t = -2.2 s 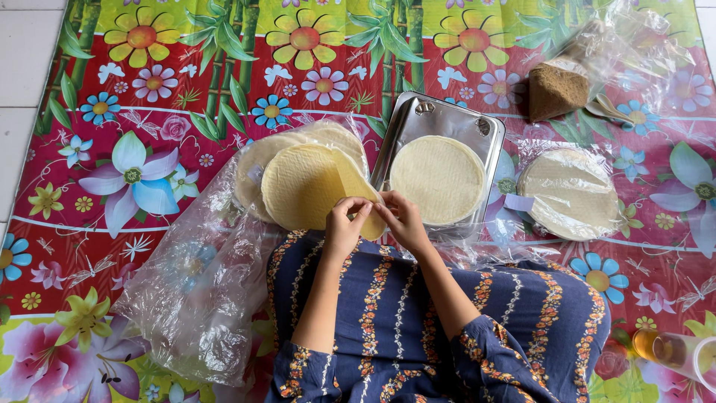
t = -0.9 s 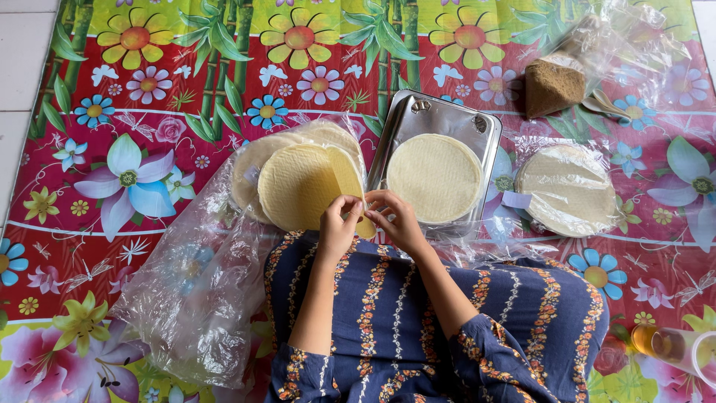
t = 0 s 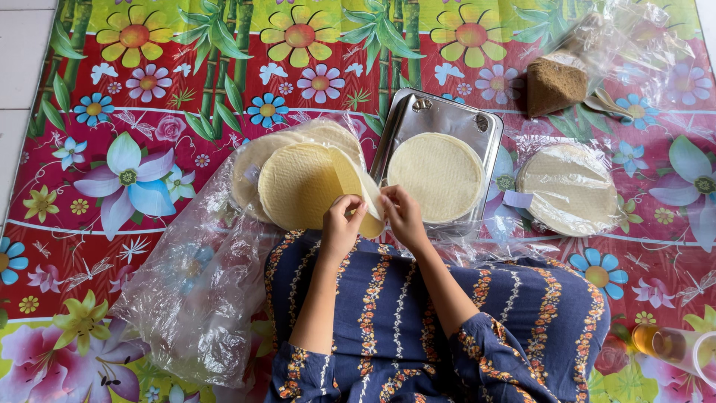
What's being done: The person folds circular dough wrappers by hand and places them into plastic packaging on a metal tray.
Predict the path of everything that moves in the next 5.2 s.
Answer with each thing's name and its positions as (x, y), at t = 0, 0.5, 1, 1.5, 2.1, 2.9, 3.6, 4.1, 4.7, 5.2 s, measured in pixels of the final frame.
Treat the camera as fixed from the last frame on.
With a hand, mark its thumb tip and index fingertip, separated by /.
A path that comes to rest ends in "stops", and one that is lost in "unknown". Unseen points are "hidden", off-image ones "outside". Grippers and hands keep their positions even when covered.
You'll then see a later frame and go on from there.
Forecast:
thin bunch of round dough wrappers: (352, 188) (354, 185) (360, 195) (369, 197) (314, 203) (352, 195) (349, 196) (374, 197) (374, 197) (351, 197)
single round dough wrapper: hidden (375, 201) (381, 198) (413, 184) (431, 178) (436, 179) (436, 179) (436, 179) hidden hidden
single round dough wrapper: hidden hidden hidden hidden hidden hidden hidden (390, 197) (427, 183) (435, 181)
left hand: (365, 203)/(363, 204) (366, 209)/(363, 208) (360, 201)/(357, 210) (333, 196)/(336, 208) (287, 197)/(284, 190) (376, 206)/(374, 203) (377, 211)/(367, 211) (369, 207)/(364, 203) (341, 200)/(340, 209) (309, 202)/(307, 203)
right hand: (383, 198)/(380, 196) (385, 196)/(384, 193) (390, 193)/(393, 194) (433, 165)/(440, 165) (465, 169)/(472, 171) (380, 206)/(378, 202) (383, 206)/(379, 210) (400, 190)/(396, 192) (441, 166)/(451, 172) (463, 166)/(472, 171)

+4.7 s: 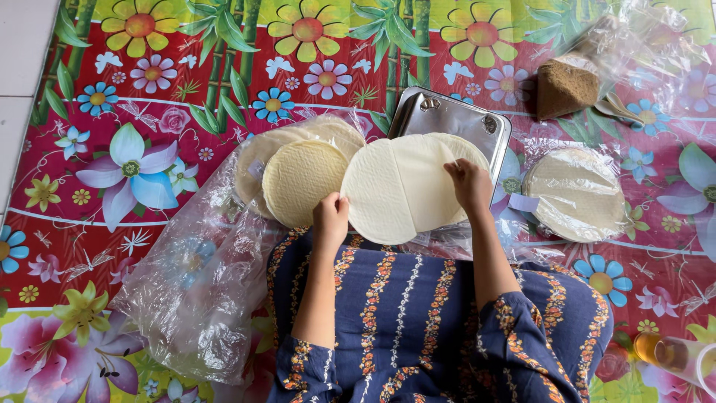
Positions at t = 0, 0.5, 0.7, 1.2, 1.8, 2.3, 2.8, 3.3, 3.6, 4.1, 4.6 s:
thin bunch of round dough wrappers: (378, 194) (356, 194) (351, 196) (334, 194) (358, 193) (358, 192) (357, 193) (360, 191) (359, 185) (374, 193) (376, 202)
single round dough wrapper: (431, 181) (440, 181) (439, 181) (440, 180) (451, 173) stops
single round dough wrapper: hidden hidden hidden hidden hidden hidden hidden hidden (382, 191) (382, 194) (413, 188)
left hand: (345, 197)/(343, 205) (313, 198)/(311, 199) (304, 199)/(303, 193) (331, 192)/(328, 191) (374, 199)/(375, 199) (378, 202)/(377, 200) (379, 203)/(377, 203) (375, 203)/(369, 207) (373, 202)/(366, 205) (364, 192)/(368, 194) (350, 181)/(349, 190)
right hand: (445, 166)/(455, 171) (467, 166)/(475, 171) (466, 167)/(477, 173) (473, 166)/(481, 170) (381, 208)/(379, 203) (385, 202)/(383, 200) (385, 201)/(383, 197) (393, 192)/(389, 195) (400, 189)/(395, 193) (379, 199)/(377, 200) (427, 167)/(425, 167)

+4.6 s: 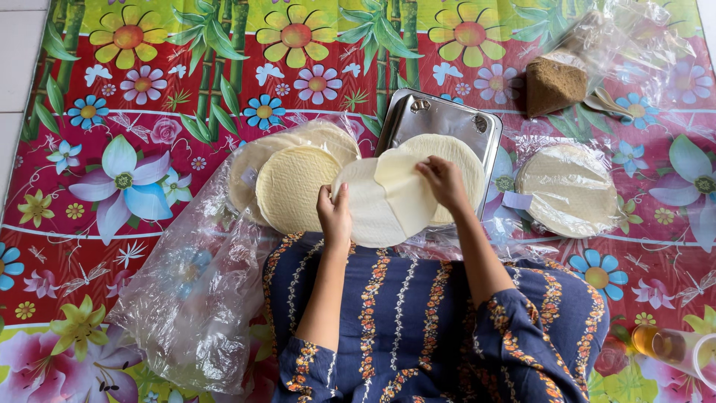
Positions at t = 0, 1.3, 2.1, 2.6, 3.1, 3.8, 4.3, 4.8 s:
thin bunch of round dough wrappers: (368, 205) (302, 201) (371, 186) (427, 186) (439, 193) (436, 181) stops
yellowish stack of round dough wrappers: (299, 188) (299, 188) (299, 188) (304, 196) (308, 198) (341, 192) (361, 194) (364, 195)
single round dough wrapper: (407, 189) (423, 185) (439, 179) hidden hidden hidden hidden hidden
left hand: (343, 184)/(343, 193) (299, 190)/(297, 187) (390, 203)/(388, 198) (278, 200)/(267, 194) (269, 198)/(263, 198) (359, 210)/(357, 209) (356, 209)/(357, 211) (351, 207)/(352, 209)
right hand: (420, 167)/(418, 168) (448, 164)/(450, 163) (385, 215)/(383, 184) (453, 168)/(456, 165) (445, 178)/(456, 161) (362, 220)/(362, 200) (361, 219)/(361, 206) (373, 208)/(370, 209)

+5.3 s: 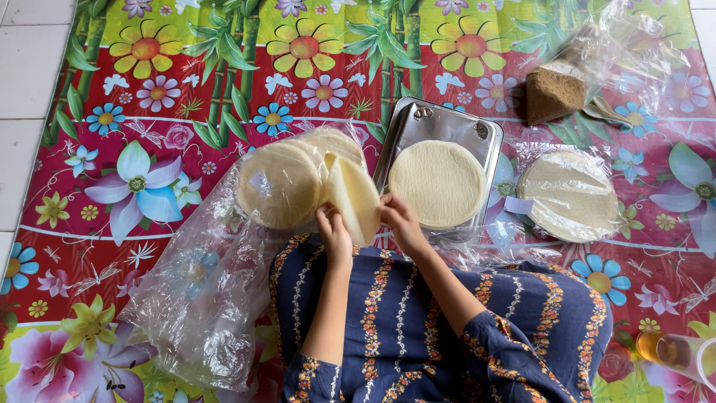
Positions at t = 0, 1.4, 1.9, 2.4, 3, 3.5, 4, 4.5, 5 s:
yellowish stack of round dough wrappers: (352, 198) (369, 197) (363, 211) (338, 212) (357, 221) (364, 213) (368, 206) (345, 216) (300, 214)
single round dough wrapper: hidden hidden (375, 207) (423, 196) (440, 182) (431, 173) stops
single round dough wrapper: hidden hidden hidden hidden hidden hidden (383, 198) (410, 202) (519, 145)
left hand: (334, 210)/(333, 204) (355, 207)/(354, 210) (352, 209)/(348, 212) (291, 211)/(294, 200) (339, 206)/(346, 214) (376, 217)/(377, 221) (348, 209)/(350, 216) (306, 221)/(307, 211) (281, 214)/(289, 200)
right hand: (381, 208)/(379, 208) (395, 197)/(391, 202) (378, 207)/(374, 210) (467, 171)/(461, 174) (431, 183)/(431, 171) (381, 209)/(381, 197) (407, 187)/(402, 194) (450, 172)/(439, 173) (497, 145)/(492, 150)

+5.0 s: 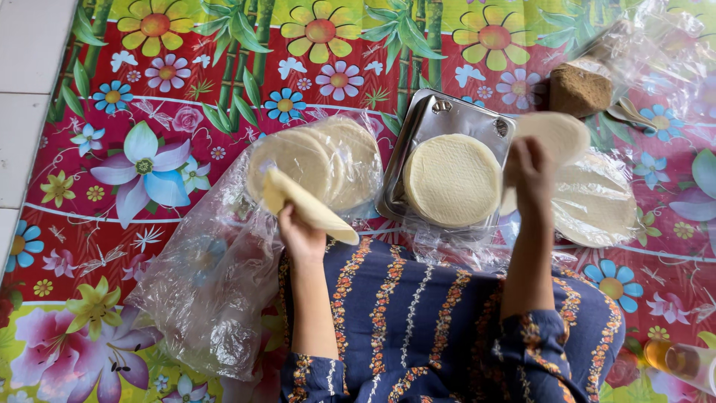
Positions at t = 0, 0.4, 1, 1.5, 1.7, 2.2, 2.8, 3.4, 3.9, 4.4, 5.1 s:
yellowish stack of round dough wrappers: (309, 206) (365, 198) (375, 199) (371, 187) (357, 194) (320, 217) (356, 218) (385, 202) stops
single round dough wrapper: (546, 148) (455, 176) (459, 175) (459, 175) (459, 175) (459, 175) hidden hidden hidden hidden hidden
single round dough wrapper: hidden hidden hidden (414, 183) (419, 184) (517, 177) (452, 176) stops
left hand: (289, 204)/(297, 190) (356, 202)/(359, 204) (372, 206)/(374, 208) (334, 197)/(341, 200) (315, 197)/(322, 197) (284, 204)/(286, 197) (338, 202)/(333, 181) (334, 200)/(323, 183) (396, 198)/(386, 192) (388, 202)/(393, 199) (374, 209)/(382, 202)
right hand: (514, 143)/(508, 148) (417, 189)/(420, 188) (430, 178)/(429, 166) (440, 170)/(435, 176) (458, 164)/(453, 169) (543, 150)/(540, 153) (417, 182)/(419, 166) (418, 182)/(412, 180) (400, 197)/(393, 193) (396, 201)/(394, 194) (400, 193)/(397, 183)

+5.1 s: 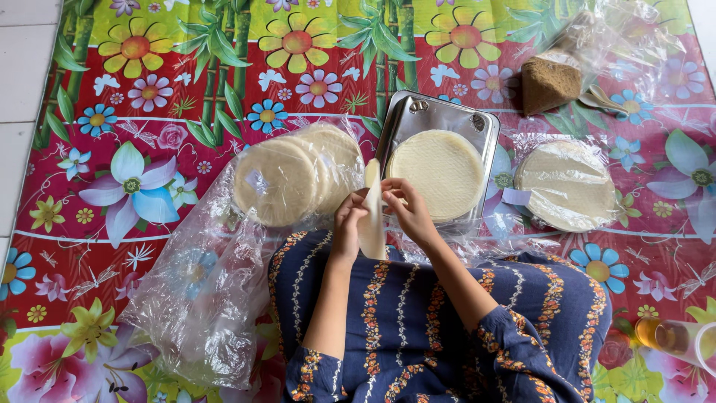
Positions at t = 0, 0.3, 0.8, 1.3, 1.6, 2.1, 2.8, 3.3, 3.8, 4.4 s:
yellowish stack of round dough wrappers: (373, 209) (371, 212) (393, 192) (378, 183) (370, 200) (361, 210) (380, 210) (390, 207) (381, 202) (373, 192)
left hand: (362, 212)/(370, 205) (327, 208)/(336, 188) (385, 208)/(378, 195) (376, 203)/(376, 200) (364, 200)/(365, 197) (348, 196)/(341, 195) (355, 200)/(356, 199) (373, 199)/(371, 193) (359, 200)/(357, 199) (367, 203)/(369, 201)
right hand: (386, 194)/(383, 185) (404, 184)/(396, 177) (415, 181)/(413, 182) (386, 203)/(383, 187) (371, 217)/(369, 193) (377, 215)/(374, 207) (407, 190)/(408, 182) (400, 194)/(398, 188) (396, 193)/(400, 179) (375, 209)/(378, 200)

